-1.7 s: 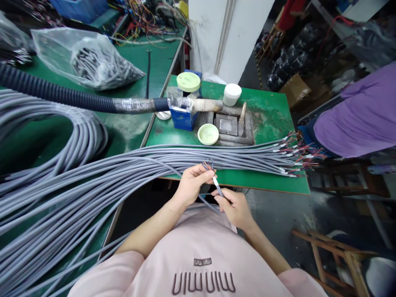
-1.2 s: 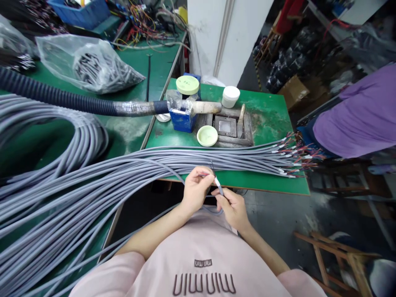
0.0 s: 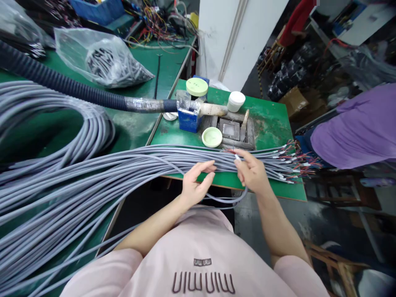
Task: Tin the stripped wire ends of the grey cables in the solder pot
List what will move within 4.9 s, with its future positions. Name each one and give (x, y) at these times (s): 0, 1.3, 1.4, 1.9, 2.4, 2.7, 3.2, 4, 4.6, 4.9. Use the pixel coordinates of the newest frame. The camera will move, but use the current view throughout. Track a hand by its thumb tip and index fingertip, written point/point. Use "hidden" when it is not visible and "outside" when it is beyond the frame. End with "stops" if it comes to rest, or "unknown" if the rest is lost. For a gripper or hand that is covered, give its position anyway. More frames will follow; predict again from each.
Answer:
grey cable with stripped wire ends: (245, 190) (237, 165) (237, 165) (246, 153) (245, 153) (245, 154) (246, 154) (251, 178) (224, 192) (225, 198)
left hand: (212, 174)/(215, 162) (205, 173)/(211, 170) (205, 173)/(212, 171) (204, 172)/(210, 171) (205, 172)/(210, 170) (205, 172)/(210, 171) (205, 172)/(210, 170) (207, 172)/(211, 171) (224, 185)/(224, 183) (224, 188)/(221, 187)
right hand: (235, 161)/(229, 151) (215, 141)/(209, 141) (216, 140)/(210, 140) (235, 129)/(232, 127) (234, 131)/(231, 130) (233, 132)/(230, 131) (235, 132)/(232, 130) (242, 168)/(245, 147) (214, 193)/(223, 165) (227, 182)/(222, 176)

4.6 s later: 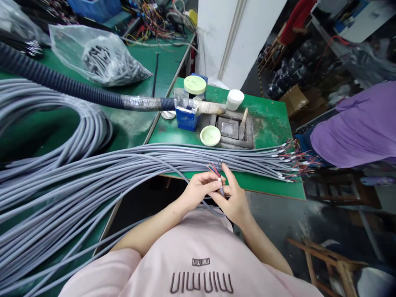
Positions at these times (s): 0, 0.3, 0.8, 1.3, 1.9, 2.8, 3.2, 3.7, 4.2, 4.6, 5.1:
grey cable with stripped wire ends: (222, 191) (223, 196) (219, 195) (223, 197) (219, 198) (218, 200) (218, 200) (219, 200) (222, 196) (226, 197) (223, 191)
left hand: (222, 184)/(221, 182) (222, 187)/(219, 186) (219, 185)/(216, 174) (227, 185)/(226, 178) (225, 186)/(225, 180) (223, 187)/(225, 180) (223, 187)/(224, 183) (227, 191)/(227, 183) (225, 185)/(221, 171) (228, 187)/(226, 181) (225, 180)/(225, 183)
right hand: (212, 191)/(221, 164) (225, 181)/(220, 174) (219, 173)/(219, 175) (229, 177)/(226, 177) (232, 164)/(231, 166) (227, 169)/(229, 171) (223, 174)/(223, 167) (231, 162)/(231, 168) (217, 174)/(220, 175) (220, 170)/(221, 178) (229, 169)/(222, 168)

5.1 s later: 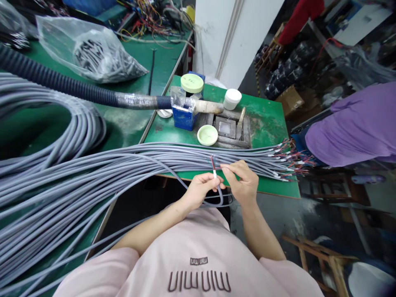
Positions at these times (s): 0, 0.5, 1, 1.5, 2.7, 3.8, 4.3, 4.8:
grey cable with stripped wire ends: (220, 191) (218, 191) (285, 149) (261, 136) (226, 138) (242, 124) (240, 125) (241, 169)
left hand: (222, 179)/(222, 182) (216, 173)/(220, 179) (218, 263)/(235, 257) (209, 164)/(211, 158) (206, 165)/(210, 161) (206, 166)/(210, 161) (206, 166)/(210, 161) (199, 194)/(217, 201)
right hand: (226, 169)/(219, 168) (223, 189)/(210, 187) (272, 141)/(267, 136) (242, 126)/(238, 125) (206, 124)/(206, 127) (235, 113)/(234, 114) (233, 114)/(232, 116) (236, 164)/(228, 158)

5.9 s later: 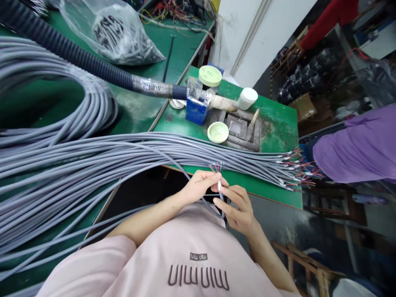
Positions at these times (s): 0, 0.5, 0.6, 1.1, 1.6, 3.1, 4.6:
grey cable with stripped wire ends: (222, 196) (220, 198) (220, 197) (219, 198) (232, 205) (246, 184) hidden
left hand: (225, 174)/(227, 186) (225, 176)/(226, 189) (224, 177)/(226, 188) (223, 177)/(226, 188) (229, 190)/(230, 198) (230, 185)/(231, 182) (233, 181)/(228, 182)
right hand: (227, 204)/(215, 202) (226, 205)/(213, 204) (226, 205)/(213, 204) (224, 206)/(212, 202) (235, 210)/(225, 205) (280, 185)/(269, 183) (227, 194)/(227, 186)

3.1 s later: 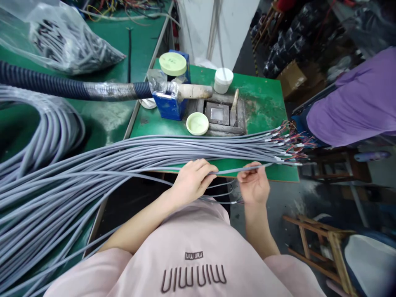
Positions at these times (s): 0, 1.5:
right hand: (265, 164)/(256, 165) (215, 185)/(214, 178)

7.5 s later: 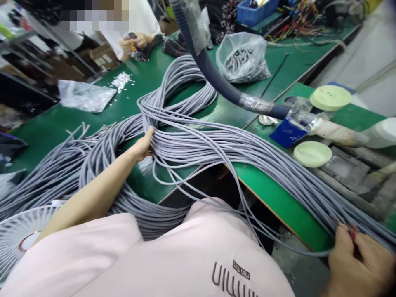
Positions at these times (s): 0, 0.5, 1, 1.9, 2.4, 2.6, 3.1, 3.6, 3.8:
grey cable with stripped wire ends: hidden (315, 252) (324, 249) (332, 266) (313, 254) (321, 259) stops
bundle of long grey cables: (213, 146) (228, 144) (225, 142) (233, 156) (235, 153) (235, 154) (247, 160) stops

